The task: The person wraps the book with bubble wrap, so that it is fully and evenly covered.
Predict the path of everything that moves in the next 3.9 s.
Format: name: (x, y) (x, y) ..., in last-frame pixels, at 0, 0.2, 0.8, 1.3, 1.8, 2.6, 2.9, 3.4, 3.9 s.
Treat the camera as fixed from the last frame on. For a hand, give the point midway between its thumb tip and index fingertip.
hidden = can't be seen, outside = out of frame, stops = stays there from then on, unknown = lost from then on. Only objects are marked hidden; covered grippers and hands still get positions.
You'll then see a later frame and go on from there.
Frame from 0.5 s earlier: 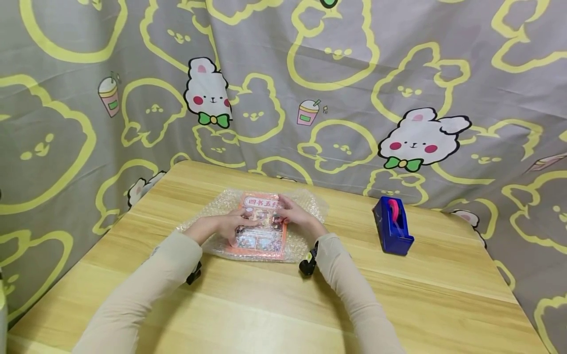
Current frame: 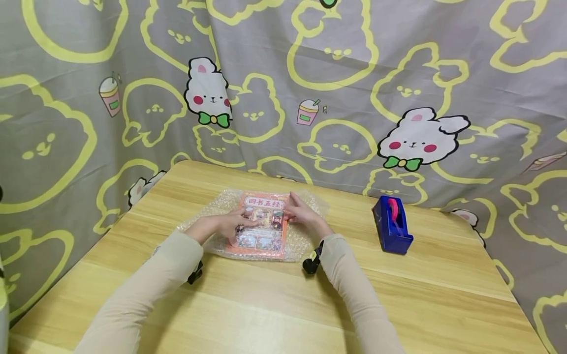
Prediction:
right hand: (288, 200) (290, 200) (308, 200) (320, 205) (327, 204) (322, 199) (312, 198) (282, 204) (273, 206)

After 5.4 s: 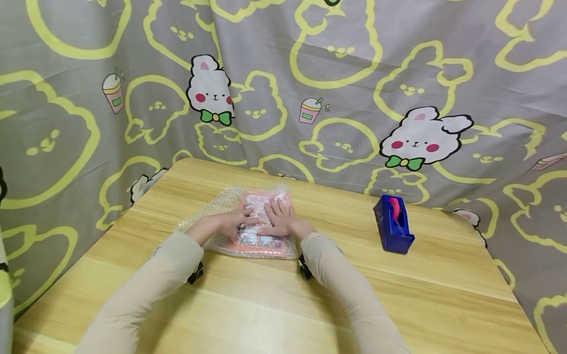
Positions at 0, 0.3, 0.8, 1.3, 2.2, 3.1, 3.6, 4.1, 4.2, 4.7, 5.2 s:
clear bubble wrap sheet: (251, 223) (251, 223) (250, 222) (248, 223) (248, 223) (250, 222) (254, 222) (260, 221) stops
left hand: (247, 233) (246, 233) (244, 235) (235, 235) (203, 227) unknown

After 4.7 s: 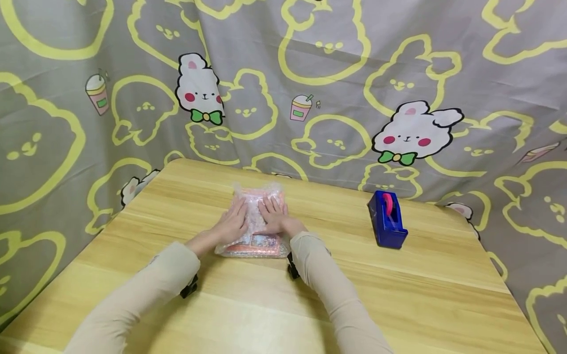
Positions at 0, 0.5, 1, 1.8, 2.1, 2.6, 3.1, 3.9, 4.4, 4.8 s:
left hand: (246, 214) (252, 216) (254, 218) (256, 230) (257, 228) stops
right hand: (255, 217) (256, 216) (258, 213) (261, 219) (264, 219) (260, 220) (267, 227) (312, 242) (350, 242) (383, 234)

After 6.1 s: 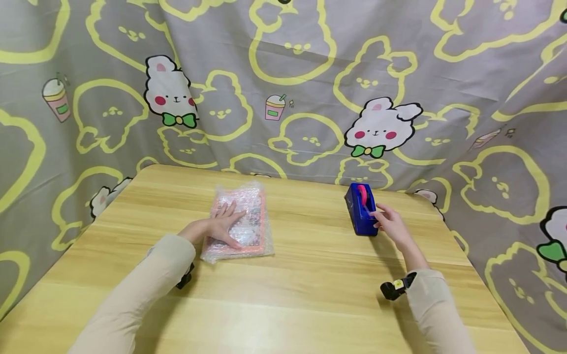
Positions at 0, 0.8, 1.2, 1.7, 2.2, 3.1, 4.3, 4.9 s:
strip of clear tape: hidden hidden (369, 207) (371, 208) (375, 214) (377, 222) (373, 217) (373, 216)
right hand: (378, 209) (371, 210) (374, 211) (377, 210) (389, 217) (387, 226) (377, 218) (377, 219)

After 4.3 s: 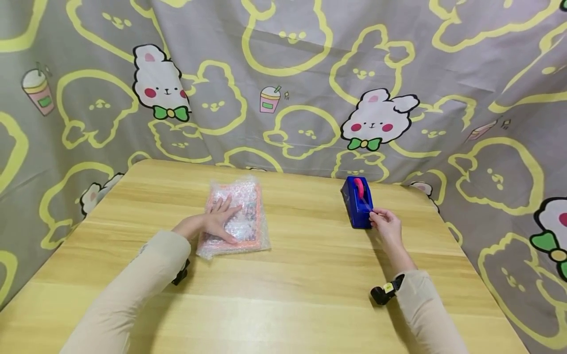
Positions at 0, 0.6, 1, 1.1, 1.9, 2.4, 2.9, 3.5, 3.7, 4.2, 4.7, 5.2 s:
strip of clear tape: (369, 210) (369, 210) (370, 211) (370, 211) (370, 211) (370, 210) (370, 210) (370, 209) (370, 209) (372, 211) (340, 210) (312, 211)
right hand: (373, 212) (374, 213) (373, 214) (373, 213) (373, 214) (371, 213) (371, 213) (371, 213) (371, 213) (374, 213) (342, 216) (314, 215)

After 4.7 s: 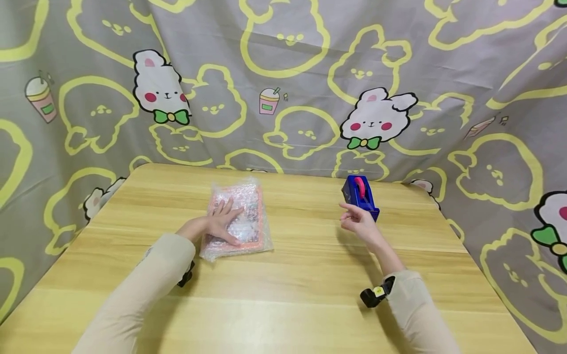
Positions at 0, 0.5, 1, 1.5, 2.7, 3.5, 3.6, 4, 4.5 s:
strip of clear tape: (341, 209) (313, 211) (296, 217) (287, 217) (257, 221) (253, 222) (252, 222) hidden hidden
right hand: (343, 215) (316, 215) (298, 218) (289, 218) (260, 219) (253, 216) stops

